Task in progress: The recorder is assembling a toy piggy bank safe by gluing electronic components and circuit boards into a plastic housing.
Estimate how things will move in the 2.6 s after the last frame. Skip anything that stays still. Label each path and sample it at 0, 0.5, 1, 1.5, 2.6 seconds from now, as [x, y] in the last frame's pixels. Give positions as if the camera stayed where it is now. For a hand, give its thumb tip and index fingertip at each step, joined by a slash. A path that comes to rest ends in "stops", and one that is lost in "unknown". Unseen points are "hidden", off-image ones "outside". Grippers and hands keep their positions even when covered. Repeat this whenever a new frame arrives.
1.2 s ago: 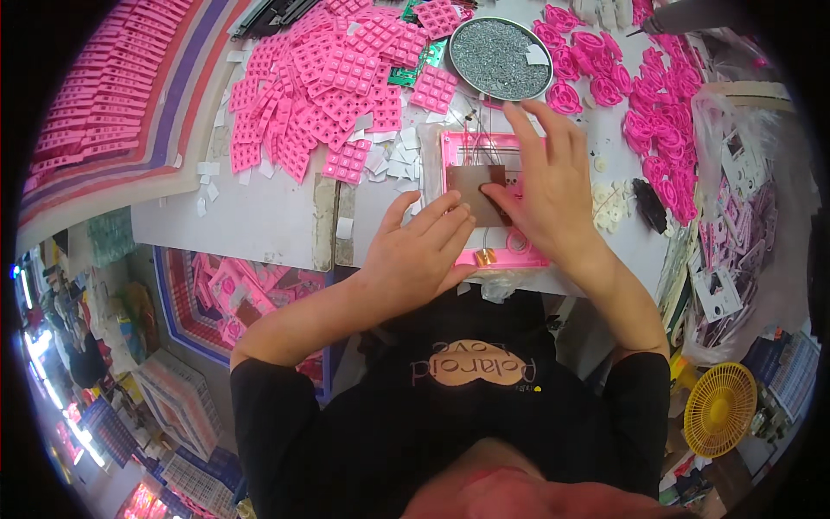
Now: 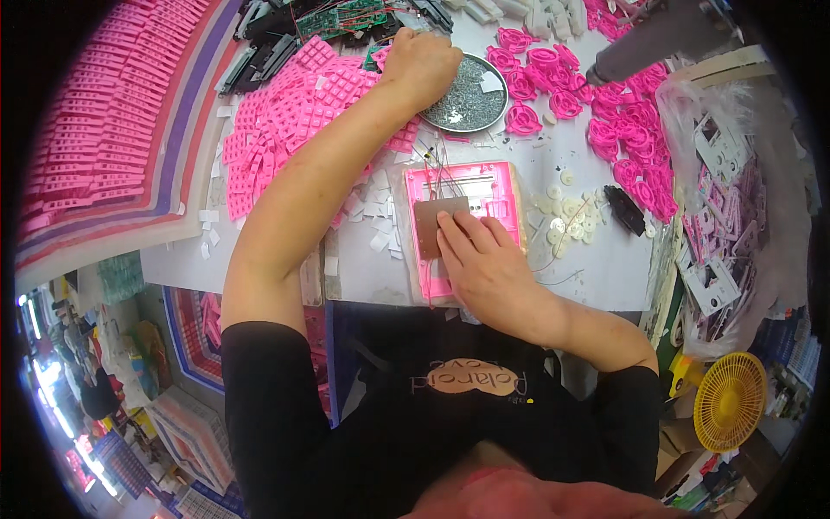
gray electric screwdriver: [655, 43] [655, 43] [670, 41] [645, 249] [584, 199]
left hand: [452, 68]/[447, 63] [448, 179]/[430, 182] [446, 229]/[446, 227] [457, 246]/[454, 241] [452, 264]/[445, 257]
right hand: [463, 272]/[449, 231] [463, 268]/[451, 231] [648, 62]/[646, 26] [505, 257]/[513, 204] [457, 209]/[474, 187]

